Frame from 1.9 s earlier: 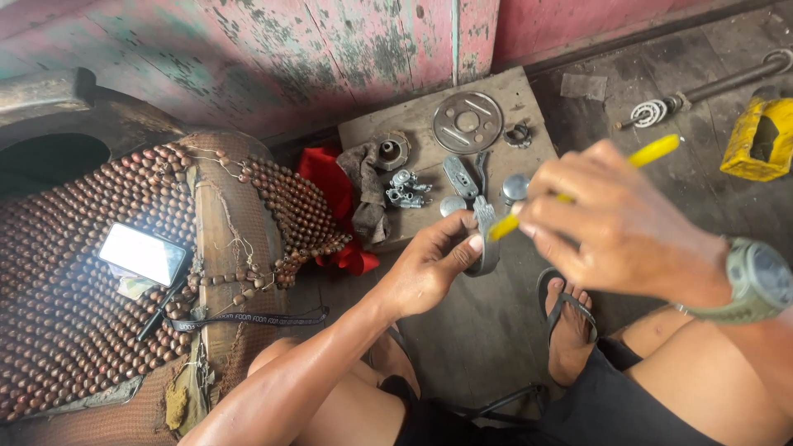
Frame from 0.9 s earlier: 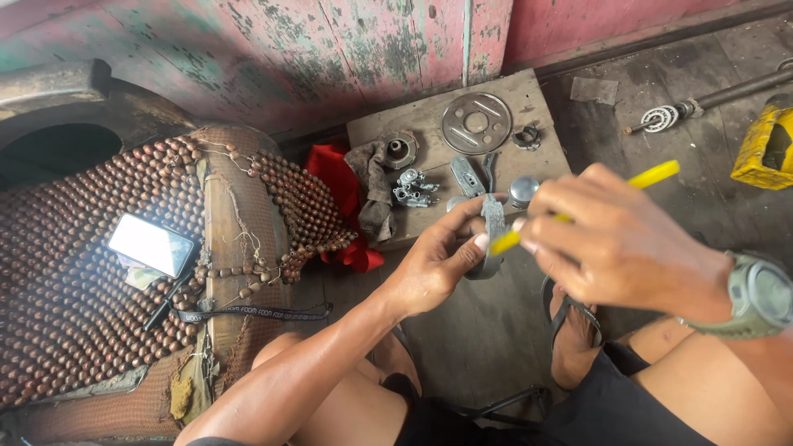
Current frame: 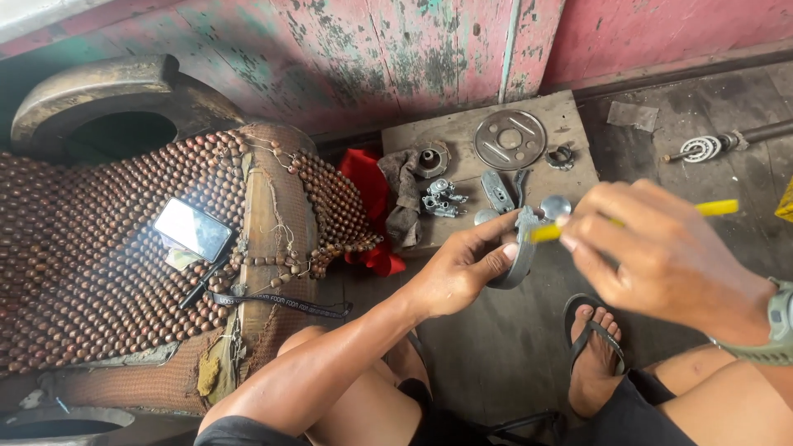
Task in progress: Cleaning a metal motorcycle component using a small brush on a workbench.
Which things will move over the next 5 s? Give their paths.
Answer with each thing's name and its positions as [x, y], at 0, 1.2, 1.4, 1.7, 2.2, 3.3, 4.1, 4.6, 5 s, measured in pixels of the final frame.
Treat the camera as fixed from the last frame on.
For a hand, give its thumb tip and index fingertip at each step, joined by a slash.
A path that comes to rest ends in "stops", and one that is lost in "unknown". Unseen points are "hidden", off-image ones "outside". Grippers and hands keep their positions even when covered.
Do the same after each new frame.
yellow-handled wire brush: [633, 221] [617, 224] [604, 240] [609, 243] [627, 242] [634, 211] [624, 207] [610, 223] [635, 197]
curved grey metal brake shoe: [523, 250] [506, 258] [504, 257] [507, 259] [515, 260] [519, 270] stops
left hand: [515, 247]/[530, 211] [497, 256]/[518, 228] [494, 255]/[517, 243] [498, 255]/[520, 255] [507, 255]/[530, 239] [514, 263]/[533, 270] [515, 260]/[539, 261] stops
right hand: [571, 234]/[578, 240] [555, 243]/[564, 248] [545, 256]/[563, 262] [548, 257]/[563, 260] [561, 257]/[571, 260] [565, 260]/[564, 250] [577, 249]/[567, 248] [573, 256]/[562, 255] [581, 249]/[569, 241]

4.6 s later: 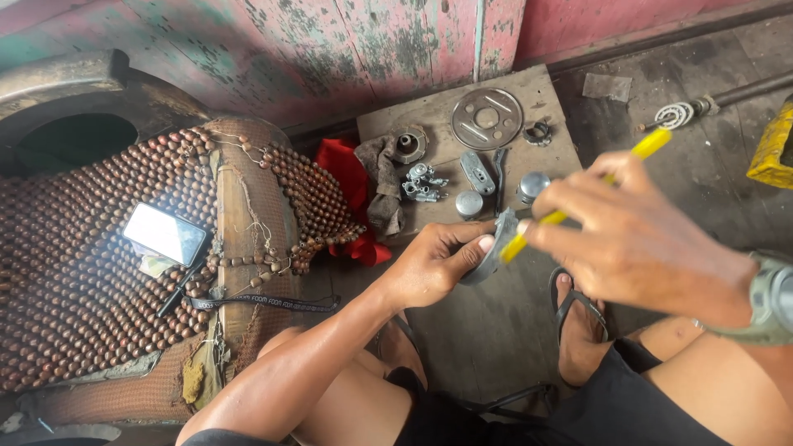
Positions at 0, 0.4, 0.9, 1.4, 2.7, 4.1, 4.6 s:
yellow-handled wire brush: [585, 196] [608, 168] [591, 194] [587, 203] [613, 188] [618, 201] [623, 195]
curved grey metal brake shoe: [498, 248] [498, 246] [497, 246] [498, 243] [505, 240] [511, 239] [511, 236]
left hand: [493, 240]/[516, 241] [491, 239]/[514, 241] [491, 239]/[514, 236] [491, 238]/[515, 224] stops
right hand: [551, 232]/[539, 232] [558, 224]/[545, 217] [553, 234]/[541, 229] [547, 245]/[536, 234] [553, 236]/[547, 227] [557, 239]/[555, 234] [560, 240]/[556, 229]

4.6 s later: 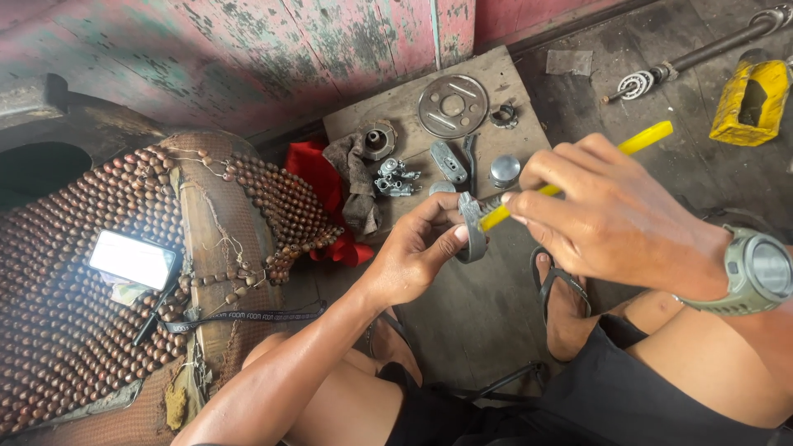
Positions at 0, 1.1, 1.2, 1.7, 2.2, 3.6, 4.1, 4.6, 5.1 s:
yellow-handled wire brush: [576, 176] [584, 177] [573, 196] [590, 180] [592, 175] [595, 176] [587, 183] [583, 192] [588, 190]
right hand: [522, 227]/[515, 217] [524, 221]/[521, 213] [517, 226]/[522, 226] [531, 220]/[530, 214] [530, 214]/[538, 213] [531, 215]/[538, 211] [533, 218]/[537, 215] stops

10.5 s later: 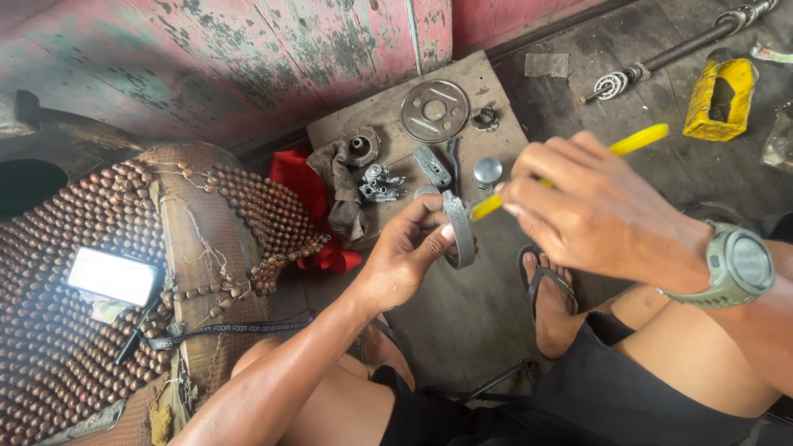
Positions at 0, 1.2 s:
right hand: [511, 206]/[515, 205] [500, 217]/[504, 215]

